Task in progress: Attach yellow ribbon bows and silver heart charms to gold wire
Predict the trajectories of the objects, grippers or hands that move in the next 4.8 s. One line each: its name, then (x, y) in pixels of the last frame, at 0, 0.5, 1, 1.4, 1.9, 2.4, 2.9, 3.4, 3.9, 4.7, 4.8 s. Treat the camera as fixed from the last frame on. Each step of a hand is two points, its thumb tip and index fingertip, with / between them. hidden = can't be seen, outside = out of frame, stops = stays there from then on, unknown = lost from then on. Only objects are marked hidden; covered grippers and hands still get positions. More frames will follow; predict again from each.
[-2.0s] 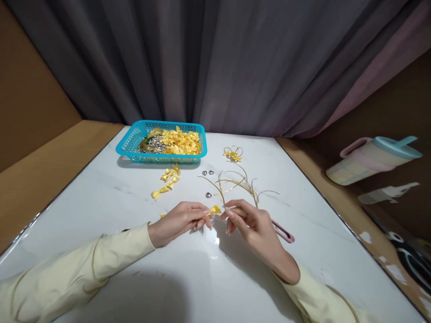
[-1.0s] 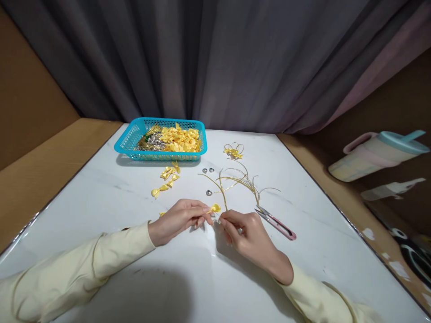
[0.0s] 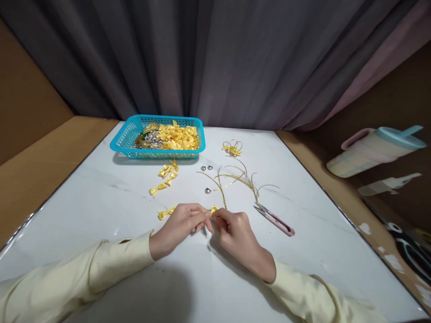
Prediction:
yellow ribbon bow: (213, 211) (215, 213) (221, 238) (219, 220) (214, 223) (216, 223) (217, 227) (219, 227) (221, 235) (210, 206) (210, 210)
gold wire strand: (217, 221) (223, 227) (219, 251) (215, 239) (214, 233) (221, 216) (222, 219) (219, 221) (246, 198) hidden hidden
silver heart charm: (210, 167) (210, 167) (210, 167) (210, 167) (210, 167) (210, 167) (210, 167) (210, 167) (210, 167) (204, 176) (203, 177)
left hand: (213, 212)/(211, 226) (215, 215)/(215, 221) (222, 231)/(218, 235) (216, 214)/(209, 210) (217, 220)/(216, 232) (223, 223)/(221, 228) (222, 225)/(220, 227) (223, 225)/(226, 234) (224, 233)/(223, 243) (212, 205)/(211, 213) (213, 208)/(211, 216)
right hand: (221, 227)/(218, 231) (222, 210)/(227, 221) (215, 228)/(226, 244) (218, 210)/(230, 228) (219, 211)/(227, 229) (222, 207)/(234, 225) (217, 218)/(224, 227) (217, 221)/(223, 225) (253, 185)/(259, 190) (195, 169)/(201, 172) (191, 174)/(199, 177)

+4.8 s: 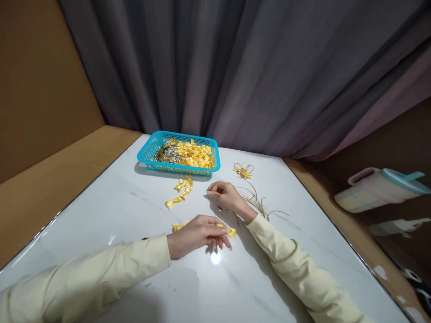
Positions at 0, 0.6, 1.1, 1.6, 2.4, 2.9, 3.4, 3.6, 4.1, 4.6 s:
yellow ribbon bow: (228, 231) (228, 240) (227, 241) (227, 241) (228, 233) (234, 231) (238, 221) (236, 218) (239, 225) (234, 238)
gold wire strand: hidden hidden hidden hidden (239, 233) (250, 243) (246, 236) (243, 234) (241, 237) (242, 220)
silver heart charm: (218, 197) (211, 202) hidden hidden (262, 228) (300, 286) (258, 255) (254, 256) (241, 250) (250, 250)
left hand: (231, 229)/(227, 237) (231, 239)/(227, 245) (231, 239)/(226, 247) (231, 238)/(225, 245) (228, 232)/(225, 237) (229, 230)/(232, 236) (236, 224)/(235, 230) (233, 219)/(233, 227) (235, 217)/(235, 233) (241, 224)/(251, 240)
right hand: (206, 191)/(213, 195) (221, 204)/(214, 208) (218, 203)/(214, 209) (206, 206)/(198, 208) (269, 229)/(272, 235) (295, 263)/(296, 278) (251, 240)/(246, 247) (248, 241)/(250, 248) (246, 237)/(239, 240) (248, 235)/(239, 222)

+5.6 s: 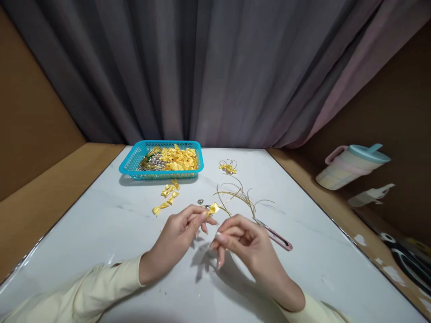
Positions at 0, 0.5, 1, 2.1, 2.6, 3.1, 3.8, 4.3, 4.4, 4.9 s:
yellow ribbon bow: (212, 210) (214, 216) (215, 216) (216, 218) (214, 222) (214, 221) (219, 230) (232, 257) (231, 255) (246, 312)
gold wire strand: (213, 245) (218, 229) (219, 226) (218, 228) (218, 231) (214, 233) (219, 237) (226, 253) (224, 251) (231, 264)
silver heart charm: (215, 239) (213, 240) (213, 241) (216, 241) (215, 243) (213, 243) (216, 256) (218, 268) (219, 270) (241, 322)
left hand: (208, 213)/(210, 220) (211, 215)/(209, 229) (211, 214)/(209, 232) (212, 216)/(208, 235) (209, 227)/(209, 240) (204, 230)/(209, 242) (207, 236)/(216, 245) (217, 257)/(230, 264) (218, 259)/(232, 266) (224, 308)/outside
right hand: (216, 233)/(220, 236) (221, 227)/(218, 234) (221, 230)/(218, 247) (222, 230)/(222, 253) (220, 231)/(218, 248) (219, 233)/(216, 251) (219, 236)/(222, 239) (218, 238)/(229, 258) (216, 238)/(228, 256) (220, 215)/(236, 230)

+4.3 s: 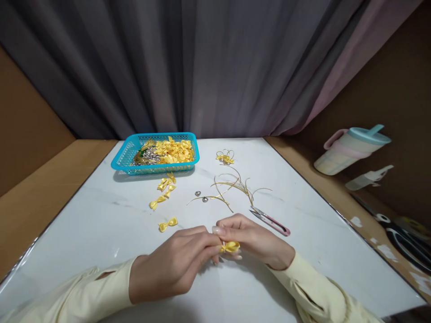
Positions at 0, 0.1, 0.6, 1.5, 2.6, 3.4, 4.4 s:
yellow ribbon bow: (228, 247) (228, 245) (243, 300) (214, 224) (220, 228) (227, 248) (219, 225)
gold wire strand: (223, 243) (220, 241) (228, 254) hidden hidden hidden hidden
silver heart charm: (215, 259) (215, 261) (239, 310) (217, 231) (216, 240) (219, 260) (213, 226)
left hand: (213, 248)/(227, 254) (214, 250)/(229, 256) (221, 298)/(231, 314) (209, 226)/(210, 240) (211, 227)/(213, 240) (214, 240)/(216, 254) (214, 212)/(227, 225)
right hand: (214, 229)/(226, 248) (212, 229)/(225, 246) (216, 206)/(233, 220) (218, 225)/(219, 239) (214, 238)/(219, 243) (217, 232)/(215, 228) (208, 241)/(201, 229)

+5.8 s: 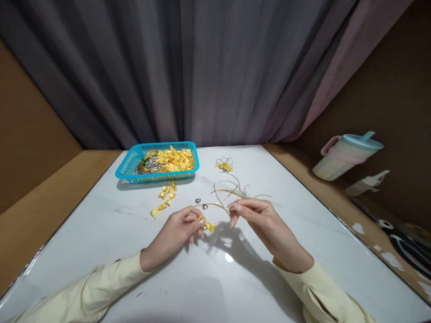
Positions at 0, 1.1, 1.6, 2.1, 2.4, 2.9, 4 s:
yellow ribbon bow: (206, 223) (209, 238) (200, 231) (206, 236) (200, 233) (204, 237) (206, 237)
gold wire strand: (220, 223) (218, 218) (197, 216) (218, 240) (206, 211) (211, 215) (204, 247)
silver heart charm: (203, 227) (205, 242) hidden hidden hidden (198, 238) hidden
gold wire strand: (213, 205) (213, 205) (204, 203) hidden hidden hidden (216, 214)
left hand: (210, 218)/(204, 222) (207, 229)/(210, 236) (200, 236)/(208, 229) (199, 219)/(206, 210) (197, 215)/(202, 216) (197, 215)/(202, 224) (203, 234)/(200, 240)
right hand: (233, 206)/(229, 213) (225, 210)/(223, 213) (218, 202)/(212, 201) (208, 228)/(206, 229) (214, 233)/(202, 230) (215, 214)/(212, 218) (209, 252)/(209, 241)

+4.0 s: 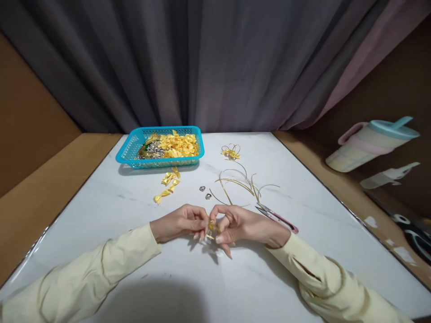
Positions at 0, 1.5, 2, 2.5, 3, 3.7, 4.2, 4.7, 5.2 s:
gold wire strand: (210, 237) (219, 253) (216, 248) (215, 241) (216, 244) (214, 243) (214, 240) (214, 239) (210, 204)
left hand: (210, 223)/(206, 229) (217, 254)/(215, 258) (217, 253)/(210, 257) (216, 242)/(211, 252) (215, 248)/(207, 253) (215, 248)/(209, 255) (215, 247)/(211, 252) (213, 244)/(208, 254) (210, 208)/(204, 219)
right hand: (216, 243)/(216, 231) (220, 269)/(227, 270) (220, 256)/(218, 259) (218, 243)/(219, 252) (221, 246)/(216, 249) (216, 245)/(215, 255) (218, 241)/(218, 252) (214, 237)/(216, 251) (219, 203)/(209, 210)

